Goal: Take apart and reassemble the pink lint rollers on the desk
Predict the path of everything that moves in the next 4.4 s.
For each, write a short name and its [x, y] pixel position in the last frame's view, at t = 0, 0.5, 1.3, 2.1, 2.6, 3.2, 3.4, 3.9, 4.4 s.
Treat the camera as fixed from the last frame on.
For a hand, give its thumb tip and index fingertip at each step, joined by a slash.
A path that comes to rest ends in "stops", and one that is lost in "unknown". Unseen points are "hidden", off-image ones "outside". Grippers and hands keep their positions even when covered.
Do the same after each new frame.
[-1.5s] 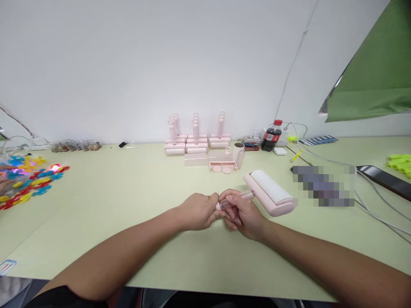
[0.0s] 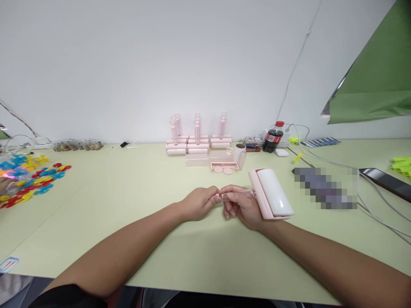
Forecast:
pink lint roller with heart-tipped handle: [265, 194] [263, 196] [222, 177] [215, 179] [210, 170] [225, 133] [221, 139] [219, 142] [220, 145]
clear roller cover: [197, 160] [197, 160] [196, 157] [210, 167] [206, 162] hidden hidden hidden hidden
left hand: [221, 197]/[217, 203] [199, 173]/[199, 162] [186, 161]/[190, 163] [201, 174]/[202, 169] [208, 177]/[199, 167] [202, 172]/[192, 158] [203, 175]/[199, 163] [205, 178]/[205, 172] [207, 181]/[208, 177]
right hand: [226, 195]/[221, 195] [222, 196]/[217, 191] [220, 201]/[220, 199] [217, 195]/[219, 200] [223, 190]/[218, 202] [245, 140]/[252, 145] [240, 129]/[243, 131] [229, 122]/[230, 124] [224, 118]/[224, 121]

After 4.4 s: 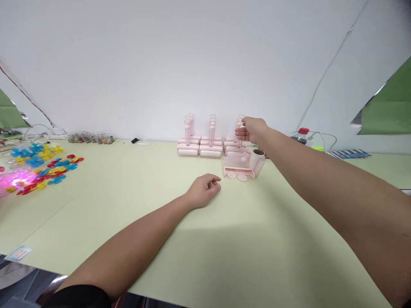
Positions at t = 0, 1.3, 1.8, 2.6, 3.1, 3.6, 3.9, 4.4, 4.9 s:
white adhesive roll: [256, 160] [256, 160] [256, 160] [256, 160] [256, 160] [273, 134] [216, 176] [213, 177] [218, 181]
left hand: [220, 187]/[221, 182] [219, 189]/[222, 185] [219, 188]/[222, 185] [219, 188]/[222, 186] [219, 187]/[221, 186] [219, 184]/[221, 185] [220, 175]/[226, 181] [222, 183]/[214, 179] [222, 189]/[220, 178]

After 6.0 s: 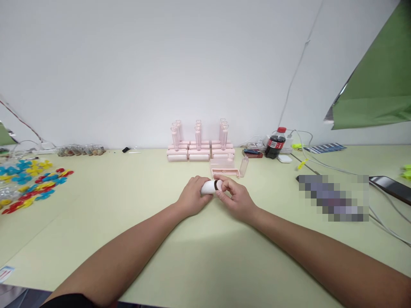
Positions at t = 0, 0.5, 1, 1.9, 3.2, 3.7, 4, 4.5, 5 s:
white adhesive roll: [208, 187] [208, 188] [205, 183] [212, 189] [208, 187] [205, 183] [201, 193] [208, 187] [205, 183]
round pink end cap: [219, 185] [218, 186] [223, 212] [223, 186] [216, 183] [209, 173] hidden hidden hidden
round pink end cap: [230, 179] [230, 179] [230, 179] [230, 179] [230, 179] [234, 186] [232, 188] [230, 192] [227, 195]
left hand: [211, 195]/[212, 185] [212, 196]/[213, 185] [209, 190]/[207, 181] [213, 198]/[214, 187] [212, 194]/[211, 184] [211, 188]/[202, 168] [202, 178]/[193, 178] [200, 174]/[192, 183] [197, 172]/[194, 177]
right hand: [218, 193]/[224, 194] [215, 195]/[222, 191] [218, 193]/[213, 181] [223, 190]/[227, 193] [225, 191]/[228, 187] [231, 188]/[227, 182] [231, 189]/[228, 184] [230, 192]/[229, 191] [227, 196]/[228, 196]

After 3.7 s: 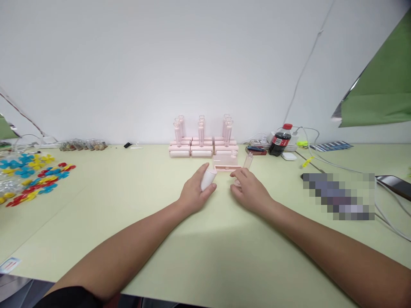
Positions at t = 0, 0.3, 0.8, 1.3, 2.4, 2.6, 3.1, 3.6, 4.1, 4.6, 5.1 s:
white adhesive roll: [207, 179] [204, 190] [211, 183] [207, 180] [214, 181] [213, 179] [211, 177] [207, 172] [200, 167] [203, 168] [212, 174]
round pink end cap: [236, 183] [235, 185] [232, 189] [230, 192] [233, 177] [230, 172] [225, 172] hidden hidden hidden hidden
pink roller frame: [227, 169] [227, 169] [227, 169] [227, 169] [227, 169] [227, 169] [227, 169] [229, 169] [216, 187] [213, 194] [228, 201]
left hand: [213, 184]/[205, 164] [205, 174]/[196, 174] [202, 170]/[194, 179] [199, 168]/[196, 173] [216, 186]/[212, 181] [217, 187]/[212, 179] [215, 183]/[210, 177] [211, 177]/[205, 174] [199, 170]/[199, 169] [201, 170]/[201, 169] [207, 177]/[206, 166]
right hand: [233, 185]/[230, 179] [233, 185]/[231, 181] [232, 189]/[231, 188] [230, 192]/[231, 193] [230, 179]/[231, 177] [229, 180]/[229, 170] [226, 188]/[223, 167] [233, 182]/[237, 172] [233, 183]/[230, 183] [225, 188]/[222, 184] [230, 185]/[231, 182]

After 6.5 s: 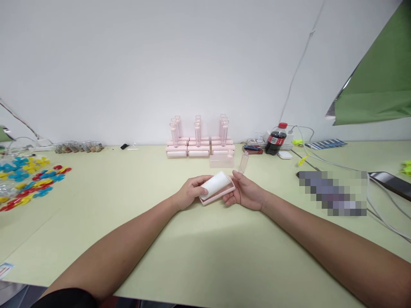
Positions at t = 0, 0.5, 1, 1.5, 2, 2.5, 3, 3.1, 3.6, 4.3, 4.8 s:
white adhesive roll: [214, 185] [214, 190] [213, 191] [212, 190] [212, 190] [212, 189] [211, 187] [211, 187] [211, 186] [201, 176] [192, 176]
pink roller frame: [218, 195] [221, 196] [224, 190] [223, 189] [223, 189] [223, 188] [221, 185] [221, 185] [221, 184] [208, 171] [200, 176]
left hand: [208, 193]/[218, 180] [219, 197]/[216, 186] [226, 203]/[216, 190] [225, 200]/[213, 189] [226, 200]/[212, 189] [226, 199]/[211, 189] [221, 195]/[213, 182] [220, 194]/[213, 182] [220, 194]/[212, 183] [206, 181]/[202, 168] [197, 168]/[197, 171]
right hand: [229, 171]/[220, 184] [227, 180]/[223, 189] [223, 188]/[225, 191] [222, 185]/[224, 188] [222, 184]/[223, 188] [222, 184]/[221, 187] [218, 193]/[216, 180] [218, 193]/[216, 179] [218, 192]/[216, 180] [238, 170]/[237, 163] [233, 174]/[229, 168]

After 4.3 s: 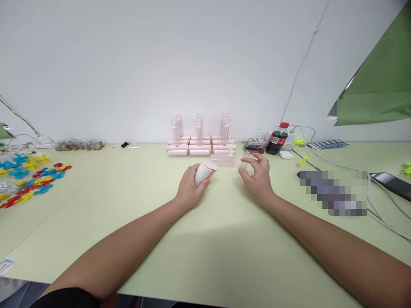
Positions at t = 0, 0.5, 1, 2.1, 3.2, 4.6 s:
white adhesive roll: [202, 175] [193, 174] [194, 176] [200, 181] [194, 176] [196, 178]
pink roller frame: [209, 170] [201, 175] [201, 180] [208, 184] [201, 177] [204, 181]
clear pink handle tube: [245, 163] [239, 163] [217, 187] [221, 190] [220, 177] [220, 183]
pink heart-shaped handle cap: [231, 154] [231, 154] [231, 154] [231, 154] [232, 153] [243, 189]
left hand: [207, 179]/[203, 167] [198, 167]/[198, 170] [201, 172]/[201, 173] [209, 180]/[207, 175] [200, 173]/[199, 172] [204, 175]/[201, 173]
right hand: [239, 169]/[238, 162] [234, 174]/[230, 168] [223, 194]/[210, 185] [225, 193]/[213, 190] [230, 154]/[227, 152] [238, 169]/[234, 185]

